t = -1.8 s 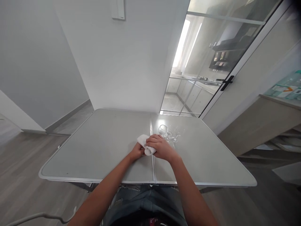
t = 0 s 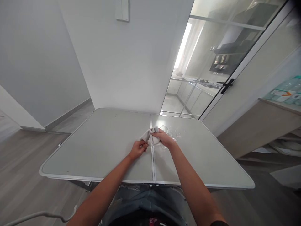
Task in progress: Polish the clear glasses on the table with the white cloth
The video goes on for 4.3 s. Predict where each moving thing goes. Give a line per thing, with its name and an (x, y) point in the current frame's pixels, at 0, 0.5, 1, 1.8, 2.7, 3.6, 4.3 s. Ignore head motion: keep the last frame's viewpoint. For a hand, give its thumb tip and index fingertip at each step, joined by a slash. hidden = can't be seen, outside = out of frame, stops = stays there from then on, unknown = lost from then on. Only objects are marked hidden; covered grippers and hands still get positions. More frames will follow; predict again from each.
white cloth: (150, 135) (151, 138) (142, 140) (151, 139) (156, 137) (148, 147) (147, 150)
clear wide-bowled wine glass: (153, 138) (151, 142) (150, 139) (150, 141) (151, 136) (147, 136) (145, 139)
left hand: (148, 145)/(145, 151) (146, 142)/(146, 147) (147, 145)/(144, 149) (146, 141)/(144, 146) (144, 138)/(147, 141) (147, 141)/(147, 137) (145, 143)/(147, 136)
right hand: (151, 134)/(150, 135) (153, 140)/(152, 135) (143, 142)/(142, 140) (148, 145)/(148, 135) (162, 134)/(158, 134) (148, 148)/(147, 144) (149, 146)/(147, 143)

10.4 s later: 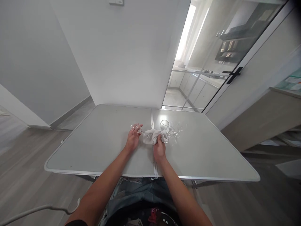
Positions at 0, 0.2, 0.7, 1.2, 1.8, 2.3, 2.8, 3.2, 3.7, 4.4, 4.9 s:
white cloth: (155, 136) (153, 136) (152, 137) (149, 141) (150, 140) (149, 140) (148, 139) (146, 140) (146, 140) (154, 142) (149, 149)
clear wide-bowled wine glass: (137, 130) (136, 129) (136, 136) (134, 134) (134, 134) (135, 134) (134, 132) (131, 131) (131, 131) (143, 127) (143, 128)
left hand: (136, 131)/(138, 125) (135, 130)/(136, 124) (146, 135)/(145, 133) (144, 133)/(143, 132) (144, 133)/(142, 132) (145, 134)/(143, 133) (144, 133)/(142, 132) (142, 131)/(141, 131) (143, 132)/(142, 132) (146, 134)/(145, 137) (147, 134)/(146, 138)
right hand: (160, 135)/(156, 133) (156, 136)/(155, 133) (151, 137)/(149, 136) (150, 140)/(150, 138) (149, 141)/(149, 138) (148, 142)/(148, 138) (147, 143)/(147, 139) (145, 143)/(143, 141) (145, 143)/(143, 137) (155, 142)/(153, 140) (150, 141)/(150, 139)

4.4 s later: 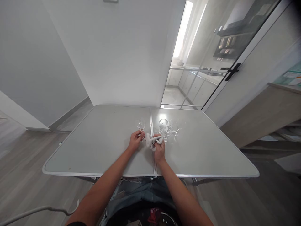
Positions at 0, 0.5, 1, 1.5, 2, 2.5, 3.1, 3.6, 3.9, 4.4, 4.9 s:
white cloth: (153, 141) (148, 148) (154, 152) (181, 149) (178, 145) (169, 153) (154, 147) stops
clear wide-bowled wine glass: (142, 127) (141, 128) (155, 137) (178, 134) (175, 131) (171, 127) stops
left hand: (144, 133)/(143, 137) (145, 134)/(145, 137) (154, 147)/(154, 147) (153, 144)/(155, 145) (153, 143)/(154, 145) (154, 147)/(151, 150) (150, 144)/(145, 147) (151, 142)/(147, 147) stops
right hand: (154, 141)/(152, 140) (149, 140)/(149, 139) (151, 146)/(152, 143) (178, 140)/(180, 139) (176, 136)/(176, 135) (169, 152)/(170, 153) (153, 145)/(152, 146) (153, 144)/(151, 145) (152, 143)/(151, 144) (153, 143)/(151, 145) (155, 143)/(150, 140)

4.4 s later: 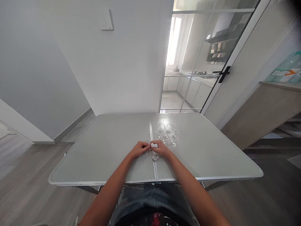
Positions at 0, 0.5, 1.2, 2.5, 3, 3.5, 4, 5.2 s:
white cloth: (154, 151) (154, 151) (176, 155) (173, 150) (144, 146) (140, 145) (139, 143) (169, 147)
small clear stemmed glass: (158, 136) (158, 136) (162, 133) (134, 131) (124, 133) stops
small clear stemmed glass: (164, 137) (164, 137) (176, 137) (171, 134) (141, 132) (135, 133) stops
left hand: (150, 147)/(147, 152) (150, 145)/(148, 151) (167, 145)/(162, 141) (138, 132)/(137, 132) (127, 133)/(128, 134) (128, 133)/(128, 135) (128, 133)/(128, 135) (163, 138)/(158, 134)
right hand: (153, 148)/(151, 150) (154, 148)/(150, 145) (176, 144)/(178, 141) (173, 141)/(173, 140) (140, 136)/(139, 137) (135, 135)/(135, 137) (134, 136)/(135, 136) (168, 136)/(170, 134)

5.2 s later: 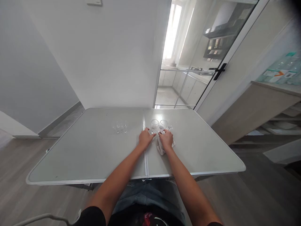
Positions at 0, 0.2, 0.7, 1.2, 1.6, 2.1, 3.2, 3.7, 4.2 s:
white cloth: (161, 143) (161, 142) (150, 143) (138, 139) (138, 139) (137, 138) (169, 137) (138, 147) (137, 146)
clear wide-bowled wine glass: (163, 126) (163, 125) (153, 125) (138, 126) (136, 126) (135, 127) stops
clear wide-bowled wine glass: (155, 126) (155, 125) (125, 131) (120, 131) stops
clear stemmed glass: (170, 128) (170, 128) (170, 128) (170, 128) (170, 128) (170, 128) (171, 125) (132, 131) (129, 132)
left hand: (156, 134)/(151, 130) (156, 131)/(154, 130) (128, 135)/(128, 134) (121, 136)/(122, 136) (121, 136)/(121, 135) (122, 136)/(120, 136) (132, 150)/(126, 155) stops
right hand: (160, 132)/(163, 130) (159, 131)/(161, 131) (147, 131)/(147, 133) (135, 131)/(134, 132) (134, 132)/(134, 133) (133, 132)/(134, 131) (168, 129)/(170, 129) (131, 137)/(130, 137) (129, 138)/(128, 137)

